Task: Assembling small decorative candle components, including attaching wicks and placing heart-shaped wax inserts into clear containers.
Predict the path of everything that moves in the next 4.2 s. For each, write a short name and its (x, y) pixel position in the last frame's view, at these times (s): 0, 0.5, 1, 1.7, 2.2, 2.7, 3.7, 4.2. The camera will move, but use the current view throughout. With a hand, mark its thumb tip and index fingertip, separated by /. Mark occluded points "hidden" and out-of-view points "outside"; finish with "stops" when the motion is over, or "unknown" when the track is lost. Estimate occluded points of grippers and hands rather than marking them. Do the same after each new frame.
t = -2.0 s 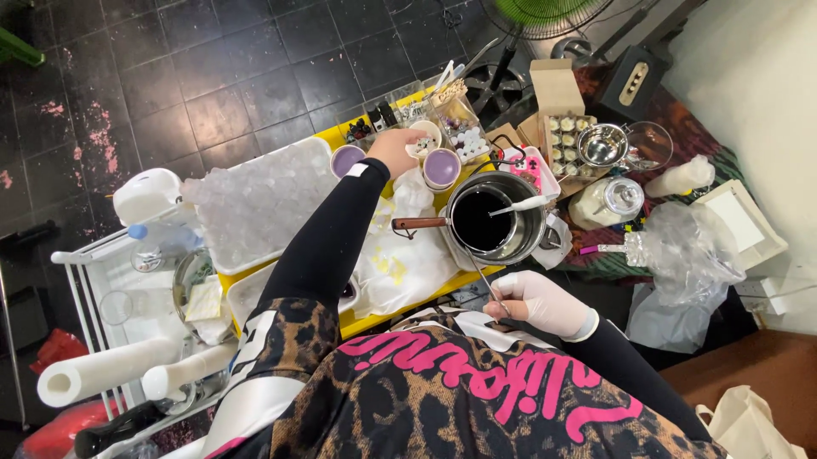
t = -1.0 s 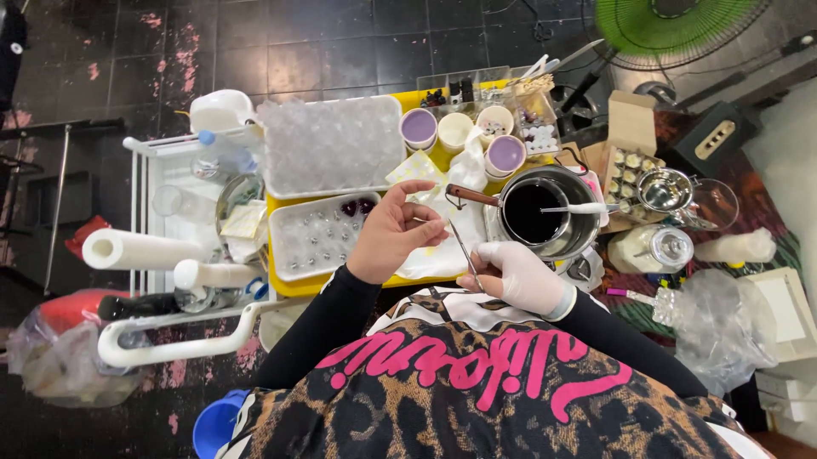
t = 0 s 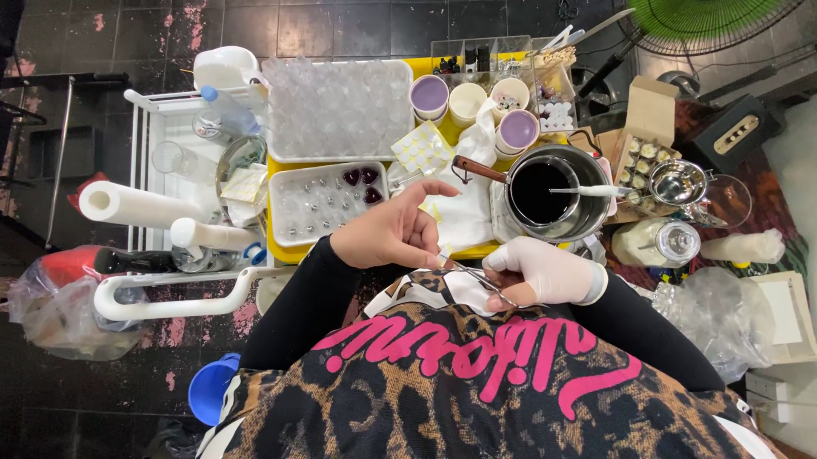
small metal scissors: (480, 279) (476, 278) (474, 276) (474, 278) (473, 275) (472, 255) (493, 208) (500, 193)
short candle wick with metal base: (444, 258) (442, 258) (443, 258) (443, 255) (444, 259) (440, 219) (421, 222) (432, 221)
left hand: (435, 265)/(456, 196) (435, 265)/(460, 200) (434, 265)/(460, 199) (422, 267)/(444, 190) (444, 273)/(458, 261) (426, 243)/(439, 228) (417, 227)/(429, 215) (426, 216)/(438, 209)
right hand: (489, 308)/(512, 293) (488, 311)/(511, 293) (487, 310)/(509, 295) (485, 305)/(518, 288) (484, 305)/(517, 288) (484, 284)/(504, 288) (475, 213)/(489, 208) (497, 216)/(508, 210)

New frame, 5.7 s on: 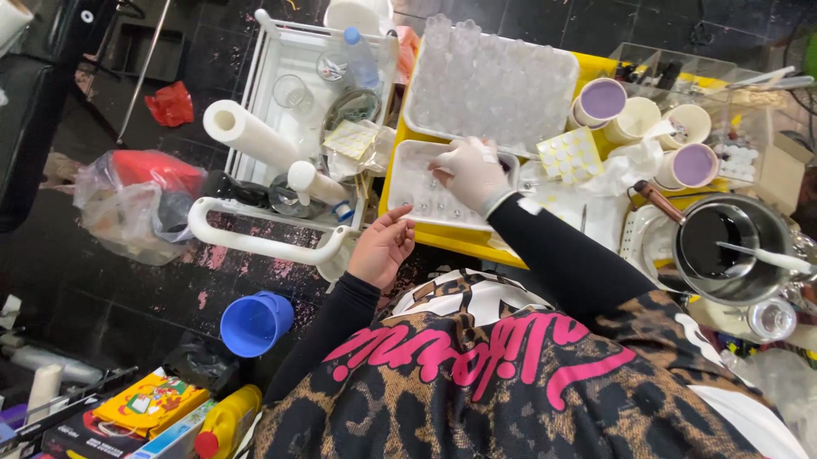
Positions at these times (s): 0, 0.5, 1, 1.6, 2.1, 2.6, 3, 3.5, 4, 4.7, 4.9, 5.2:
short candle wick with metal base: (408, 223) hidden hidden (524, 220) (554, 209) (560, 228) (565, 234) (560, 236) (579, 233) (595, 243) (578, 238) (549, 234)
clear heart-shaped container: (438, 170) (498, 217) (516, 211) (512, 216) (509, 222) hidden hidden hidden hidden hidden hidden hidden
left hand: (401, 221)/(408, 207) (482, 208)/(503, 219) (512, 180)/(526, 207) (496, 184)/(529, 207) (497, 187)/(530, 201) (546, 227)/(553, 240) (549, 230)/(558, 245) (547, 231)/(552, 239) (531, 231)/(529, 232) (502, 186)/(492, 204) (501, 196)/(512, 209) (512, 197)/(518, 213)
right hand: (437, 176)/(434, 173) (534, 232)/(516, 227) (567, 225)/(590, 205) (534, 233)/(534, 212) (564, 221)/(559, 219) (577, 242)/(577, 234) (575, 242)/(588, 236) (575, 250)/(583, 245) (583, 243)/(590, 235) (598, 252)/(603, 248) (584, 250)/(592, 245) (555, 243)/(564, 236)

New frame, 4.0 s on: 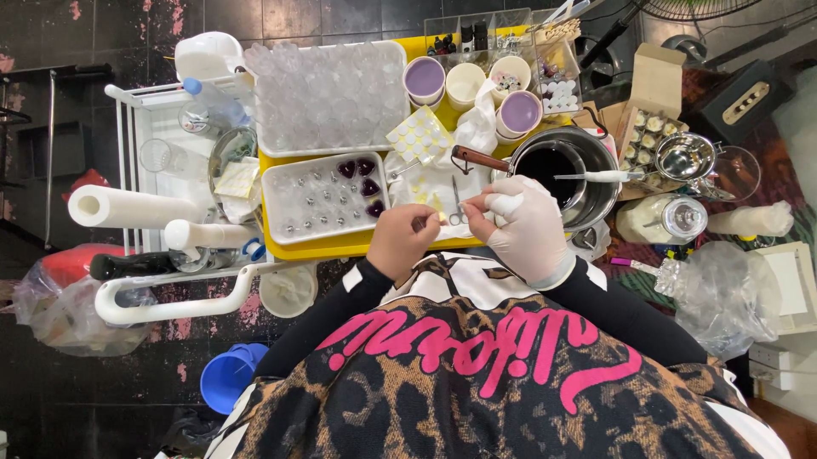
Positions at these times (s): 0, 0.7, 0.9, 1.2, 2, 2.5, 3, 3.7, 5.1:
short candle wick with metal base: (461, 207) (484, 210) (466, 211) (439, 216) (450, 215) hidden hidden hidden hidden
clear heart-shaped container: hidden hidden hidden hidden (421, 209) (426, 240) (428, 239) (429, 235) hidden
left hand: (435, 217)/(436, 218) (413, 183)/(412, 202) (410, 193)/(425, 201) (416, 191)/(426, 204) (414, 187)/(424, 198) (420, 202)/(432, 221) (426, 204)/(438, 221) (426, 201)/(438, 217) (422, 198)/(433, 211)
right hand: (468, 214)/(471, 205) (489, 217)/(493, 213) (475, 219)/(480, 213) (446, 222)/(451, 213) (456, 222)/(462, 216) (438, 234)/(435, 229) (453, 244)/(431, 229) (447, 243)/(428, 224) (437, 232)/(429, 219)

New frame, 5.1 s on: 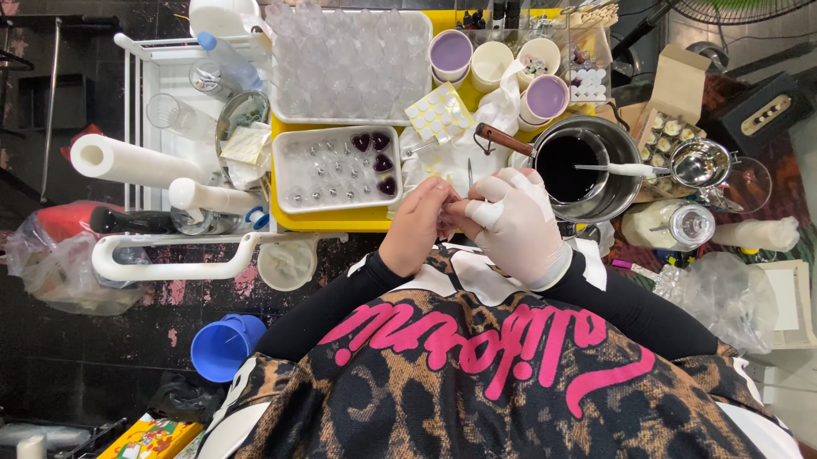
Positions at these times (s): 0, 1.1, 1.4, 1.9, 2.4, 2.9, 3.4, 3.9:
short candle wick with metal base: hidden (399, 225) (402, 211) (411, 196) (404, 206) (387, 219) stops
clear heart-shaped container: hidden (399, 223) (402, 211) (411, 198) (404, 207) (387, 220) stops
left hand: (443, 188)/(453, 203) (397, 189)/(410, 210) (399, 184)/(411, 205) (413, 169)/(423, 190) (400, 182)/(410, 196) (380, 197)/(393, 209) (379, 196)/(392, 206) (385, 192)/(397, 204)
right hand: (457, 224)/(451, 210) (471, 183)/(476, 181) (482, 183)/(482, 171) (469, 213)/(476, 210) (561, 12)/(563, 14) (527, 34)/(530, 26) (522, 35)/(527, 35) (525, 36)/(531, 39)

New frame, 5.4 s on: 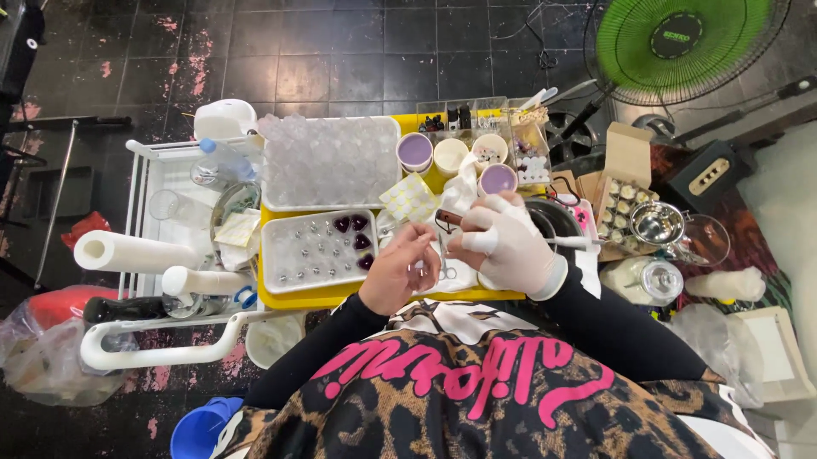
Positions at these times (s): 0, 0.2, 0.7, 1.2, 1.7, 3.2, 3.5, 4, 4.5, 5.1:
short candle wick with metal base: hidden hidden hidden hidden (422, 270) hidden hidden hidden hidden (405, 272)
left hand: (420, 234)/(428, 238) (433, 246)/(438, 247) (439, 258)/(438, 263) (417, 238)/(429, 247) (407, 226)/(431, 251) (417, 229)/(441, 253) (416, 230)/(440, 254) (413, 230)/(436, 254) (409, 228)/(433, 248) (386, 242)/(410, 253)
right hand: (457, 257)/(457, 250) (452, 269)/(454, 260) (445, 269)/(446, 268) (450, 259)/(450, 259) (448, 281)/(449, 271) (436, 275)/(439, 275) (437, 275)/(437, 272) (434, 277)/(437, 272) (429, 277)/(425, 263) (416, 283)/(414, 270)

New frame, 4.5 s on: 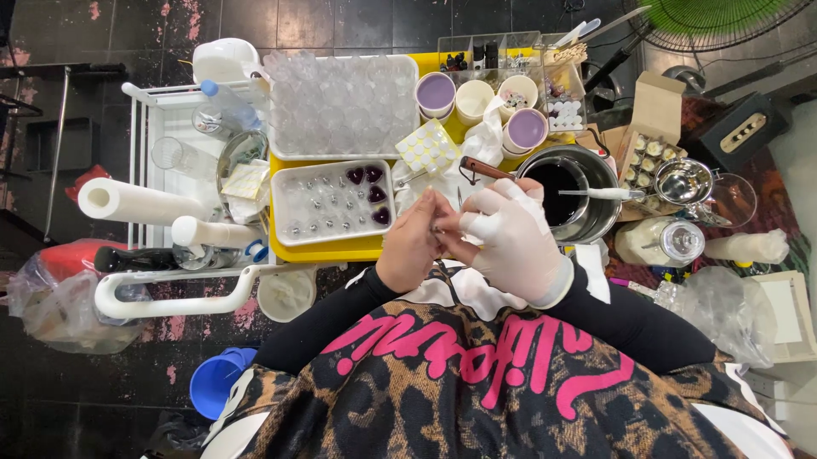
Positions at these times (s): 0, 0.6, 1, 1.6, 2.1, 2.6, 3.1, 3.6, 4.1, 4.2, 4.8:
clear heart-shaped container: (439, 233) (418, 239) (377, 250) (305, 205) (304, 208) (306, 197) (308, 199) hidden hidden hidden hidden
clear heart-shaped container: hidden hidden hidden hidden hidden hidden hidden (297, 223) (377, 221) (385, 214) (407, 229)
left hand: (423, 192)/(447, 214) (398, 206)/(423, 219) (357, 224)/(385, 234) (282, 271)/(313, 275) (278, 273)/(306, 276) (277, 270)/(304, 276) (281, 269)/(303, 276) (283, 231)/(315, 223) (354, 196)/(392, 213) (360, 183)/(396, 209) (378, 191)/(420, 230)
right hand: (444, 242)/(441, 227) (430, 248)/(429, 234) (384, 259)/(381, 251) (304, 212)/(305, 210) (304, 213)/(305, 211) (311, 202)/(305, 196) (310, 204)/(307, 202) (316, 219)/(306, 215) (384, 245)/(375, 227) (408, 229)/(418, 203) (436, 236)/(437, 221)

